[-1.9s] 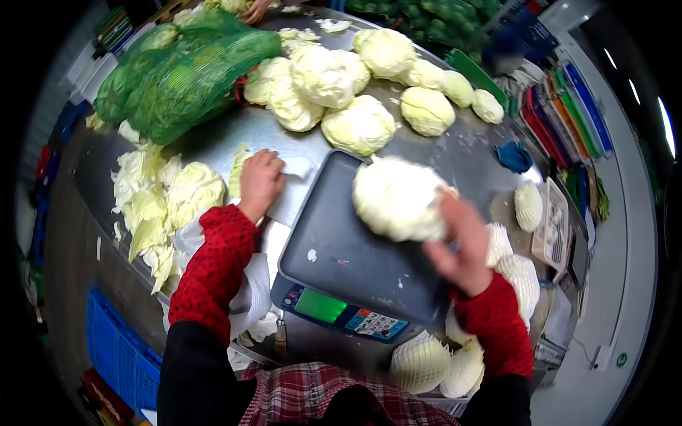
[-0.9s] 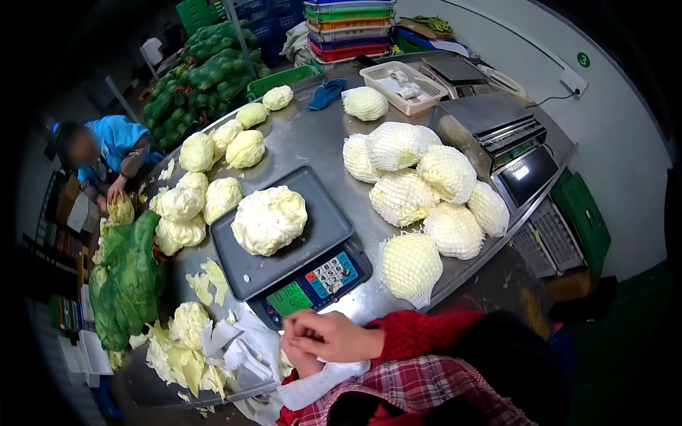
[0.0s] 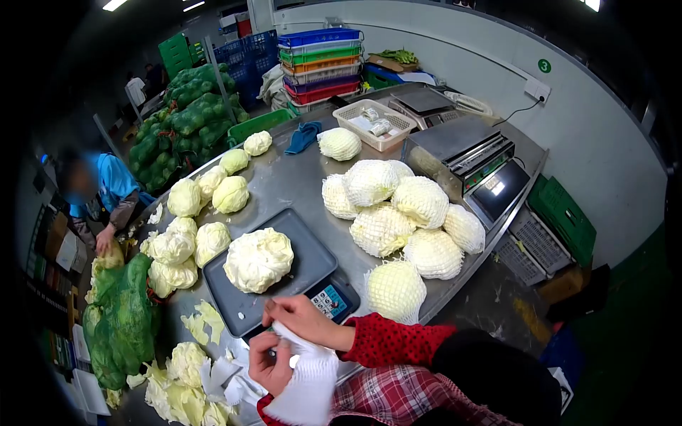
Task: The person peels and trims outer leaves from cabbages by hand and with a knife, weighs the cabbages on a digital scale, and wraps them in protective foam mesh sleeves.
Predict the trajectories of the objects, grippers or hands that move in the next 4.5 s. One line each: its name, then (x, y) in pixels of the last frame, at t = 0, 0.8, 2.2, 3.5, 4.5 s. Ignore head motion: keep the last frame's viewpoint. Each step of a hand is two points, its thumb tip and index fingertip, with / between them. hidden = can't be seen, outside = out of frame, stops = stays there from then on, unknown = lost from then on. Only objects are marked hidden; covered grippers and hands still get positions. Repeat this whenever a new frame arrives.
pale peeled cabbage: (258, 260) (258, 260) (258, 260) (258, 260) (288, 258)
white foam mesh sleeve: (307, 381) (315, 369) (335, 323) (239, 256) (288, 258)
left hand: (286, 344)/(277, 340) (267, 336)/(253, 322) (304, 340)/(316, 340) (215, 275)/(229, 270) (262, 269)/(266, 273)
right hand: (265, 311)/(269, 319) (270, 326)/(259, 320) (342, 270)/(316, 275) (243, 224)/(248, 223) (302, 235)/(299, 239)

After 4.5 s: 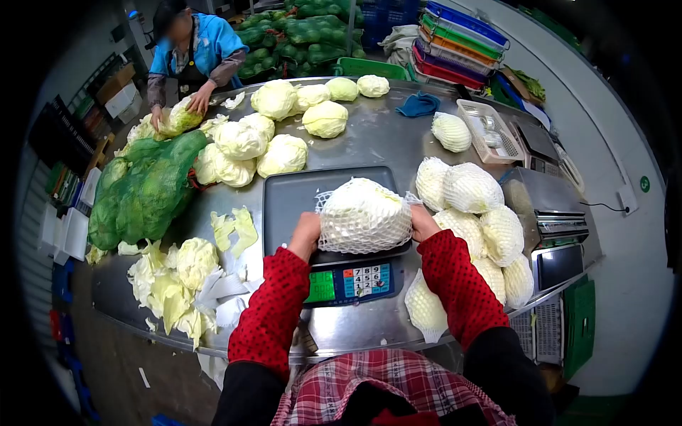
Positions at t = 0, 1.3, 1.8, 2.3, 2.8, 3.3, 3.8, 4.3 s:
pale peeled cabbage: (364, 216) (324, 187) (303, 207) (322, 222) (353, 208) (338, 216) stops
white foam mesh sleeve: (364, 216) (327, 213) (339, 206) (370, 188) (428, 87) (419, 224) (273, 324) (151, 373)
left hand: (332, 212)/(332, 218) (295, 197)/(286, 190) (262, 220)/(261, 213) (286, 227)/(288, 213) (350, 225)/(335, 161) (352, 221)/(366, 187) (317, 314)/(303, 281) (197, 343)/(182, 338)
right hand: (392, 202)/(384, 204) (340, 200)/(349, 172) (345, 196)/(345, 194) (394, 159)/(376, 156) (507, 79)/(502, 69) (467, 183)/(468, 174) (311, 317)/(297, 300) (324, 346)/(319, 339)

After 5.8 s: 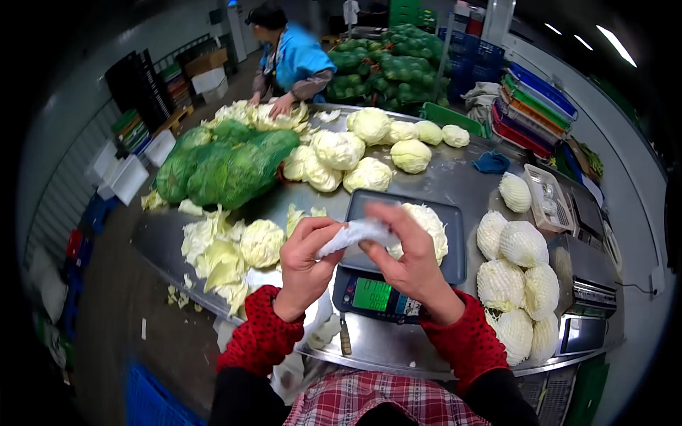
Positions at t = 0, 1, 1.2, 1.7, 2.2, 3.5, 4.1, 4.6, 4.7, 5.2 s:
white foam mesh sleeve: (355, 234) (465, 289) (424, 339) (414, 315) (391, 230) (410, 237) (417, 214) (423, 221) (420, 224) (422, 232)
left hand: (341, 246)/(340, 228) (389, 267)/(393, 261) (379, 262)/(389, 264) (385, 285)/(402, 280) (367, 230)/(367, 230) (385, 213)/(389, 217) (392, 232)/(383, 216) (401, 225)/(391, 230) (401, 232)/(386, 233) (398, 216)/(396, 207)
right hand: (369, 249)/(375, 212) (442, 254)/(441, 247) (422, 311)/(414, 300) (430, 311)/(418, 302) (427, 209)/(434, 203) (439, 241)/(437, 232) (453, 225)/(435, 236) (438, 242)/(439, 253) (439, 235)/(448, 231) (467, 216)/(455, 226)

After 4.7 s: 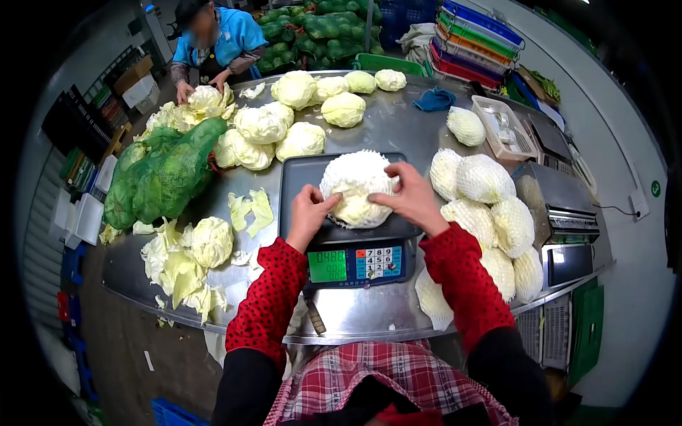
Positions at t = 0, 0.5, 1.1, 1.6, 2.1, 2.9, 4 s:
pale peeled cabbage: (358, 190) (360, 190) (432, 161) (486, 157) (475, 147) stops
white foam mesh sleeve: (358, 181) (360, 190) (429, 163) (487, 158) (475, 147) stops
pale peeled cabbage: (260, 124) (260, 124) (260, 124) (260, 124) (264, 117) (340, 179) (340, 179)
white foam mesh sleeve: hidden hidden hidden hidden hidden (268, 286) (340, 296)
left hand: (337, 195)/(323, 200) (328, 179)/(324, 170) (412, 179)/(402, 154) (325, 161)/(312, 156) (273, 112)/(248, 127) (235, 205)/(228, 205) (339, 252)/(340, 237)
right hand: (376, 190)/(387, 184) (405, 162)/(394, 177) (459, 166)/(456, 158) (500, 150)/(505, 152) (411, 157)/(409, 135) (420, 252)/(420, 234) (356, 231)/(354, 224)

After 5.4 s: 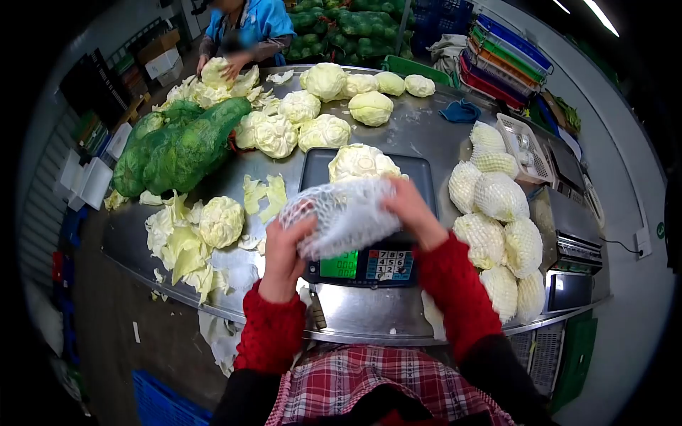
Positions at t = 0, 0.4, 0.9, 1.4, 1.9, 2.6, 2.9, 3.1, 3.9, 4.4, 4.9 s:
pale peeled cabbage: (364, 168) (364, 168) (397, 208) (392, 182) (387, 181) (386, 184) (391, 191) (393, 190) (513, 178) (536, 190) (535, 196)
white foam mesh sleeve: (341, 216) (342, 161) (392, 202) (392, 184) (387, 173) (387, 174) (392, 181) (393, 190) (513, 179) (536, 190) (535, 196)
left hand: (306, 214)/(311, 197) (314, 162)/(328, 172) (349, 178)/(358, 181) (353, 181)/(366, 175) (352, 191)/(355, 178) (346, 187)/(340, 199) (367, 195)/(355, 181) (366, 184)/(357, 176) (482, 222)/(475, 178) (334, 128)/(321, 97) (331, 115)/(328, 94)
right hand: (376, 198)/(370, 184) (372, 143)/(379, 143) (437, 185)/(429, 182) (424, 204)/(417, 190) (421, 184)/(413, 195) (418, 197)/(418, 200) (418, 196)/(423, 189) (432, 189)/(428, 190) (533, 188)/(520, 174) (557, 205)/(544, 209) (532, 231)/(543, 223)

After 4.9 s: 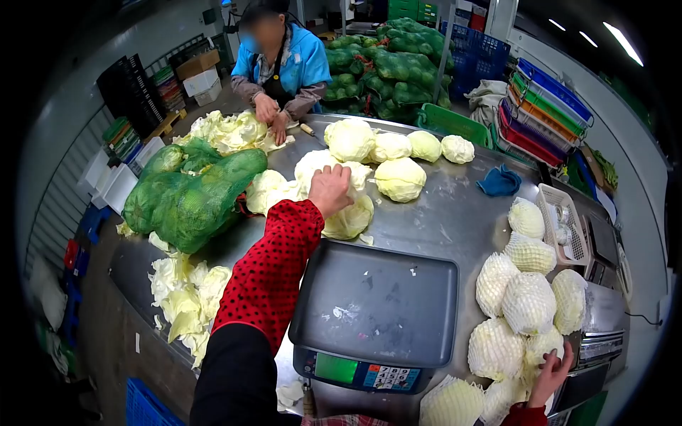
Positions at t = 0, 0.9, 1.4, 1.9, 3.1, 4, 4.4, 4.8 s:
pale peeled cabbage: (323, 173) (327, 174) (302, 186) (356, 285) (339, 293) (251, 355) (251, 385) (254, 378)
wooden-handled knife: (308, 398) (308, 398) (308, 398) (308, 398) (354, 397) (338, 316) (302, 318) (275, 363)
left hand: (348, 197)/(345, 172) (326, 166)/(303, 150) (297, 175)/(293, 175) (321, 246)/(339, 244) (275, 360)/(261, 345) (235, 375)/(212, 332) (241, 388)/(225, 356) (248, 373)/(229, 348)
right hand: (555, 354)/(568, 343) (513, 401)/(526, 389) (489, 402)/(497, 394) (443, 405)/(449, 395) (358, 424)/(368, 416) (304, 349)/(301, 338) (277, 349)/(283, 331) (283, 388)/(284, 371)

